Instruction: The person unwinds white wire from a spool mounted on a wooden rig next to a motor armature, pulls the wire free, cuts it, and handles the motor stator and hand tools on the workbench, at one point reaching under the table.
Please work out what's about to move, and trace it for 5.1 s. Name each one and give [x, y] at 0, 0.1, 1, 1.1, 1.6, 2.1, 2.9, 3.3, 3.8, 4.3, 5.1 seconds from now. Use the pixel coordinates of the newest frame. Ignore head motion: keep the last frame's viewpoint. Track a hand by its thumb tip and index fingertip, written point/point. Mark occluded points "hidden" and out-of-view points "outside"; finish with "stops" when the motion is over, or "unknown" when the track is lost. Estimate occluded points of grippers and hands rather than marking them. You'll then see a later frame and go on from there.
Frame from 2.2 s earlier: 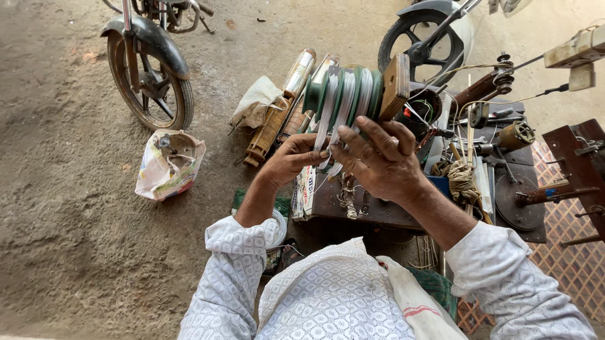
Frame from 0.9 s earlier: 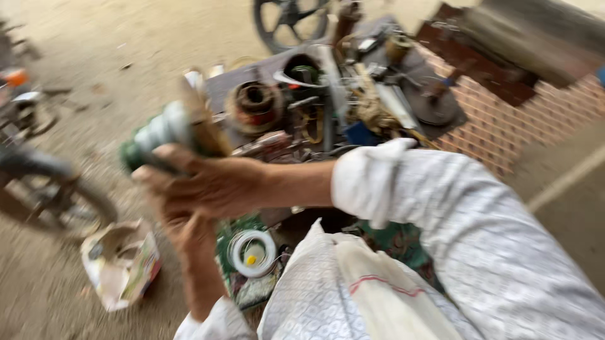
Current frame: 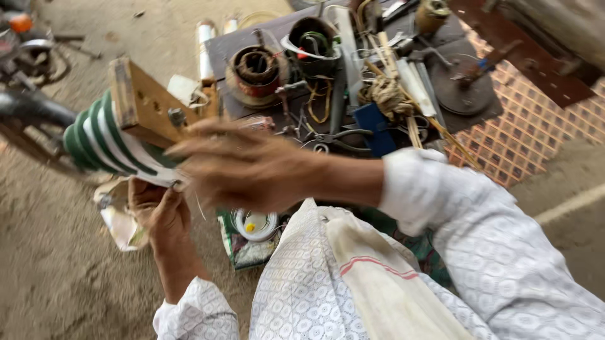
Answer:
green stepped spool: [104, 135] [100, 141] [79, 166] [84, 165] [126, 143] [159, 126] [178, 113] [189, 104] [183, 99] [164, 104] [169, 119]
wooden winding arm: [156, 109] [167, 122] [147, 163] [155, 160] [190, 134] [214, 102] [170, 111] stops
white wire coils: [128, 151] [137, 162] [146, 199] [154, 197] [149, 161] [174, 148] [177, 151] [187, 134] [177, 129] [173, 119] [182, 139]
metal crank handle: hidden hidden [284, 114] [289, 113] [295, 98] [300, 117] hidden hidden hidden hidden [302, 89]
left hand: [169, 186]/[148, 163] [169, 191]/[151, 165] [138, 202]/[138, 181] [141, 200]/[141, 179] [150, 183]/[154, 173] [155, 173]/[172, 166] [189, 178]/[195, 162] [177, 155]/[199, 148] [189, 159]/[189, 147] [192, 165]/[189, 156] [182, 166]/[182, 163]
right hand: [209, 198]/[188, 176] [280, 125]/[276, 109] [298, 129]/[288, 131] [295, 126]/[285, 131] [292, 127]/[290, 126] [297, 116]/[296, 105] [198, 205]/[193, 204] [198, 184]/[183, 178] [195, 184]/[182, 178] [146, 176]/[126, 176] [211, 192]/[218, 149]

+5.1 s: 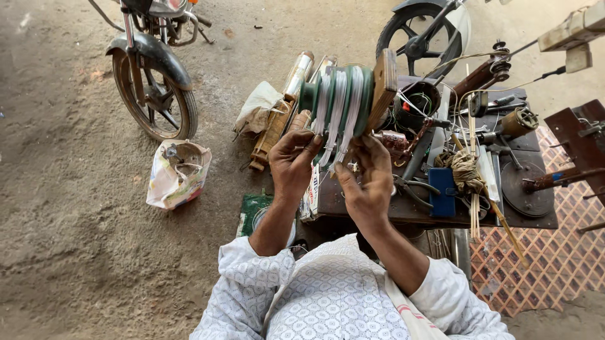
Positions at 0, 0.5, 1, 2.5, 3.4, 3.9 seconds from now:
green stepped spool: [337, 99] [335, 100] [336, 98] [332, 99] [316, 102] [296, 105]
wooden winding arm: [383, 90] [383, 90] [383, 90] [383, 90] [378, 97] [357, 109]
white wire coils: [336, 118] [335, 117] [336, 116] [331, 116] [316, 124] [302, 125]
left hand: [318, 139]/[316, 137] [314, 139]/[315, 138] [307, 146]/[313, 136] [303, 148]/[305, 134] [293, 126]/[302, 124] [303, 116]/[308, 111]
right hand: [340, 166]/[362, 137] [322, 148]/[324, 135] [319, 141]/[324, 137] [316, 142]/[321, 138] [325, 169]/[336, 147] [389, 80]/[390, 67]

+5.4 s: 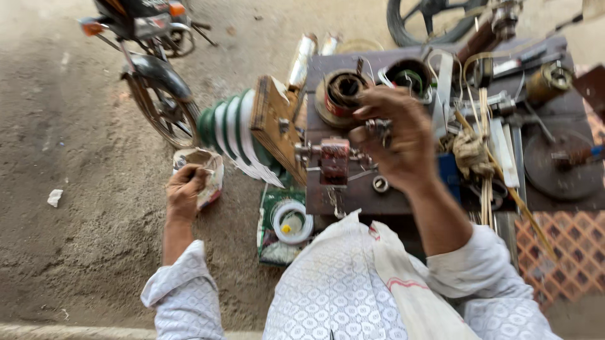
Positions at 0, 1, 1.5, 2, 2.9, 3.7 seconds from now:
green stepped spool: [230, 126] [230, 126] [245, 124] [261, 121] [261, 120] [239, 114]
white wire coils: [240, 146] [240, 146] [253, 143] [267, 138] [265, 134] [252, 131]
dark-handled pliers: hidden [399, 179] [360, 169] [311, 173] [318, 167] [307, 164]
left hand: [205, 163]/[208, 164] [218, 179]/[230, 157] [248, 154]/[250, 131] [263, 157]/[266, 139] [262, 158]/[272, 151] [252, 152]/[257, 131]
right hand: [357, 134]/[366, 101] [398, 187]/[408, 180] [354, 226]/[349, 178] [308, 230]/[311, 173] [306, 225]/[302, 203] [308, 230]/[302, 218]

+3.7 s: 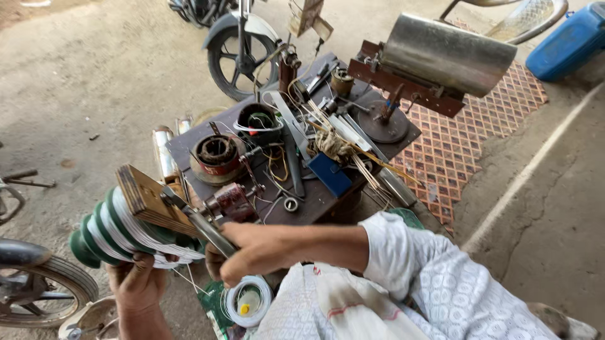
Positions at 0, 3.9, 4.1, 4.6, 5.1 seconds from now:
green stepped spool: [109, 229] hidden [77, 276] [138, 239] [153, 230]
wooden winding arm: [159, 201] hidden [145, 223] [145, 199] [145, 199]
white wire coils: [132, 236] hidden [134, 292] [154, 247] [161, 240]
dark-handled pliers: [203, 227] [304, 191] stops
metal nut: [168, 196] hidden hidden [178, 199] [188, 191]
left hand: [144, 254]/[137, 231] [168, 228]/[161, 227] [138, 282]/[135, 280] [164, 267]/[155, 234] [168, 262]/[160, 234]
right hand: [240, 281]/[230, 276] [159, 217]/[149, 200] [171, 222]/[162, 204] [183, 195]/[175, 183] [196, 191]/[189, 178]

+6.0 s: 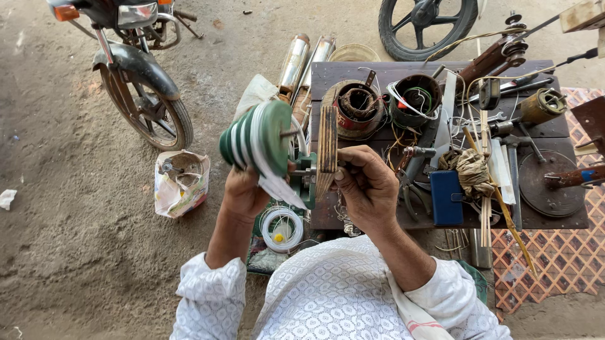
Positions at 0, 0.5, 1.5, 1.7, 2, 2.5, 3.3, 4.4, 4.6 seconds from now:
green stepped spool: [257, 138] [245, 147] [256, 159] [258, 162] [273, 157] [282, 155] [277, 157] [268, 154] [266, 153]
white wire coils: [262, 168] [258, 182] [264, 194] [266, 195] [281, 187] [285, 189] [282, 188] [275, 183] [274, 183]
left hand: [254, 170]/[273, 146] [235, 167]/[250, 155] [259, 184]/[275, 177] [263, 189]/[276, 180] [280, 182]/[292, 168] [284, 183]/[295, 166] [280, 186]/[290, 174] [276, 184]/[287, 178] [274, 183]/[287, 175]
right hand: [338, 171]/[337, 154] [338, 172]/[339, 155] [335, 160]/[334, 142] [334, 160]/[334, 141] [336, 159]/[336, 142] [348, 155]/[350, 141] [351, 151]/[342, 143] [334, 161]/[335, 142] [340, 161]/[336, 141]

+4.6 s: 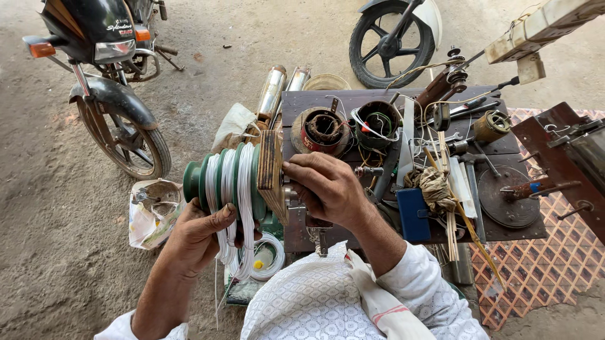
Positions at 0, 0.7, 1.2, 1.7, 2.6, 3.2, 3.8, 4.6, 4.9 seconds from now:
green stepped spool: [224, 179] [221, 182] [227, 182] [230, 180] [240, 176] [240, 178] [247, 173] stops
white wire coils: [232, 208] [230, 208] [235, 212] [237, 211] [241, 212] [238, 217] [238, 214] [251, 211] [244, 205]
left hand: [230, 207]/[245, 199] [228, 211]/[243, 200] [230, 209]/[245, 198] [233, 207]/[244, 193] [241, 204]/[250, 187] [243, 207]/[253, 193] [184, 187]/[203, 171] [256, 192]/[258, 184] [255, 184]/[258, 178]
right hand: [294, 184]/[286, 166] [283, 183]/[289, 174] [281, 192]/[281, 185] [290, 183]/[295, 179] [296, 176]/[295, 176] [290, 180]/[291, 172] [282, 234]/[285, 230] [220, 254]/[212, 242] [207, 240]/[200, 233]

